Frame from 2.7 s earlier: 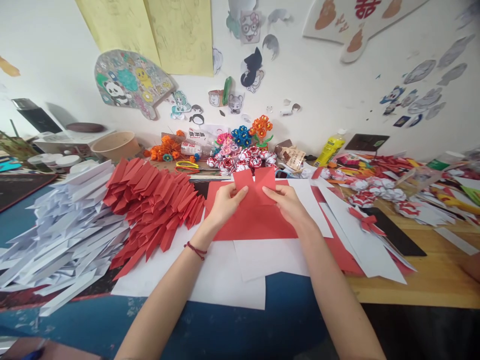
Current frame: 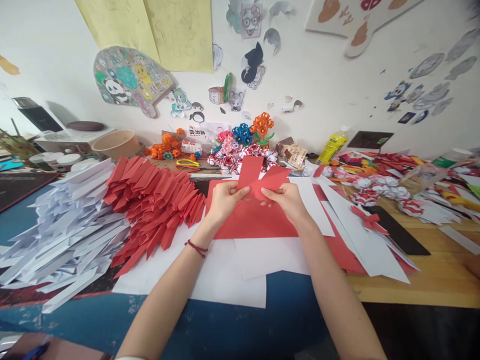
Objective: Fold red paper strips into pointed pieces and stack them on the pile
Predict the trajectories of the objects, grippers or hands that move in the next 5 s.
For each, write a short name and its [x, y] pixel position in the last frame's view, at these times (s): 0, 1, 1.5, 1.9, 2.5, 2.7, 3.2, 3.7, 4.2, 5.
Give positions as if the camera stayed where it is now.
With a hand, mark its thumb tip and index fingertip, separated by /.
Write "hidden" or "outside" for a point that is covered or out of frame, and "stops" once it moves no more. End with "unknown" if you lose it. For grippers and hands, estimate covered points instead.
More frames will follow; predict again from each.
red paper strips: [259, 181] [259, 189] [258, 190] [253, 183] [250, 181] [254, 184] [258, 182] [256, 169] [253, 174] [253, 176]
left hand: [253, 189]/[246, 195] [252, 191]/[243, 207] [249, 193]/[243, 198] [246, 190]/[240, 198] [246, 186]/[244, 199] [244, 183]/[246, 190] [241, 191]/[250, 179] [241, 185]/[253, 167] [249, 183]/[249, 172] [241, 182]/[243, 179]
right hand: [263, 189]/[261, 192] [266, 184]/[261, 206] [260, 189]/[267, 203] [264, 184]/[271, 196] [257, 183]/[256, 190] [254, 186]/[256, 197] [256, 180]/[259, 195] [260, 162]/[252, 178] [259, 168]/[249, 170] [252, 178]/[250, 188]

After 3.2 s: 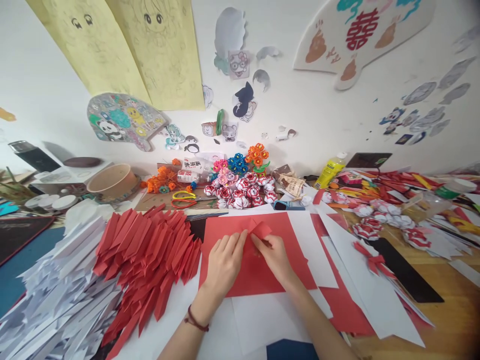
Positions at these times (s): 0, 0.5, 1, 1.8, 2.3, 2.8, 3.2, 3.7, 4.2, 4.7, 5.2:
red paper strips: [254, 235] [252, 223] [249, 227] [249, 227] [251, 227] [252, 227] [251, 226] [247, 236] [244, 243] stops
left hand: [237, 245]/[246, 232] [237, 238]/[248, 219] [245, 237]/[245, 223] [237, 236]/[239, 230] [238, 242]/[249, 227] [241, 242]/[252, 226] [238, 243]/[251, 226] [242, 235]/[244, 230] [244, 236]/[245, 237] stops
right hand: [253, 235]/[256, 250] [255, 220]/[248, 233] [255, 223]/[245, 220] [248, 232]/[247, 241] [250, 229]/[246, 235] [249, 230]/[246, 238] [251, 230]/[244, 237] [251, 231]/[251, 246] [247, 239]/[249, 251] [243, 245]/[247, 256] [248, 234]/[247, 236]

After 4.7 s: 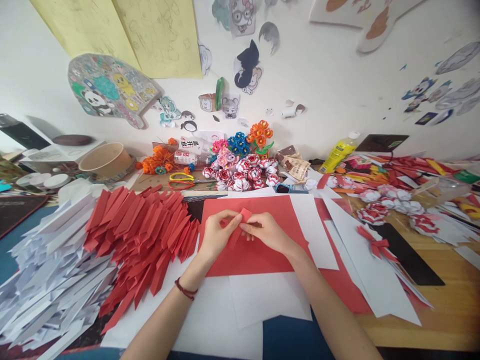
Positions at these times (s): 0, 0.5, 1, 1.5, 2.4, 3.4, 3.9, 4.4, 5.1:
red paper strips: [240, 226] [241, 224] [240, 230] [241, 233] [241, 236] [244, 237] [249, 232] [258, 223] [248, 219]
left hand: [241, 215]/[244, 220] [241, 215]/[242, 219] [245, 219]/[244, 225] [245, 220]/[242, 229] [241, 215]/[240, 218] [243, 217]/[238, 229] [249, 222]/[242, 234] [255, 231]/[250, 242] [241, 220]/[241, 217]
right hand: [241, 225]/[245, 237] [247, 214]/[245, 217] [247, 214]/[245, 213] [246, 215]/[247, 218] [247, 218]/[245, 223] [245, 216]/[246, 222] [254, 211]/[254, 216] [269, 203]/[268, 206] [243, 227]/[241, 221]

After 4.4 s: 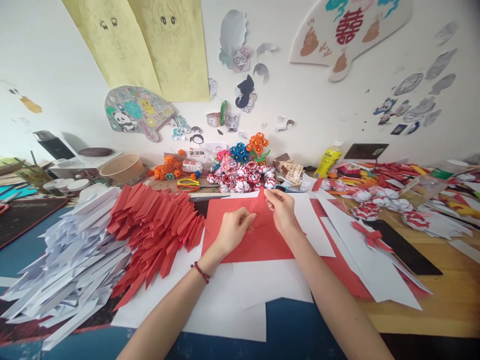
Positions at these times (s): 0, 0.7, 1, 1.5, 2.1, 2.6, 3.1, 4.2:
red paper strips: [258, 209] [249, 205] [238, 211] [241, 211] [240, 215] [242, 220] [243, 221] [245, 226]
left hand: [255, 215]/[251, 226] [243, 205]/[242, 204] [234, 202]/[238, 205] [230, 200]/[230, 204] [231, 200]/[234, 202] [235, 202]/[235, 206] [236, 203]/[235, 207] [235, 207]/[233, 214]
right hand: [266, 190]/[266, 196] [244, 210]/[242, 209] [238, 217]/[239, 217] [237, 213]/[236, 211] [238, 212]/[241, 218] [238, 213]/[246, 222] [238, 212]/[256, 220] [239, 212]/[255, 222]

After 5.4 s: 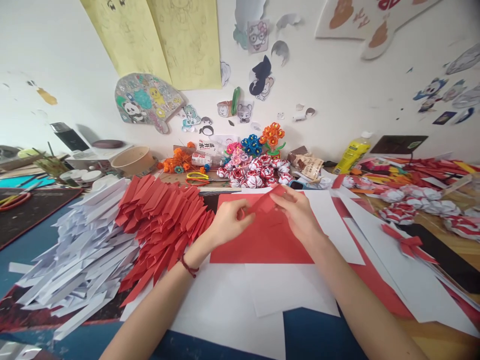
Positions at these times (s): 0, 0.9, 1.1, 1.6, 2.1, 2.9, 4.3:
red paper strips: [266, 203] [257, 192] [255, 192] [255, 188] [258, 188] [259, 187] [264, 187]
left hand: [254, 214]/[248, 218] [249, 212]/[256, 210] [249, 211]/[256, 212] [254, 205]/[244, 191] [256, 206]/[247, 213] [254, 203]/[250, 209] [253, 205]/[249, 216]
right hand: [273, 195]/[273, 187] [263, 200]/[267, 215] [261, 202]/[266, 216] [259, 205]/[256, 209] [257, 209]/[253, 209] [259, 206]/[256, 210] [259, 206]/[257, 208]

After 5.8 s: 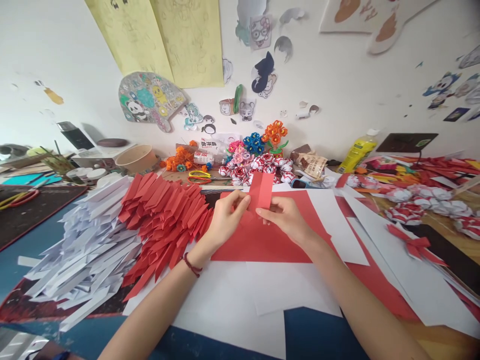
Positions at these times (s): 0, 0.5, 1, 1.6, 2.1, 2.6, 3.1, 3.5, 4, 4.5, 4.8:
red paper strips: [261, 192] [260, 213] [258, 223] [260, 221] [260, 222] [260, 224] [262, 223] [264, 223] [257, 203] [256, 196] [261, 195]
left hand: [250, 198]/[249, 209] [251, 202]/[248, 208] [247, 208]/[247, 212] [253, 202]/[253, 208] [253, 204]/[251, 210] [252, 202]/[249, 208] [252, 204]/[240, 217] [252, 204]/[242, 218] [243, 198]/[241, 199] [257, 212]/[255, 215] [252, 211]/[253, 196]
right hand: [258, 210]/[258, 212] [254, 211]/[259, 217] [251, 212]/[275, 217] [253, 211]/[267, 221] [252, 212]/[270, 221] [252, 214]/[268, 224] [254, 212]/[274, 221] [254, 212]/[270, 222] [261, 216]/[256, 194] [260, 205]/[256, 198] [262, 204]/[262, 210]

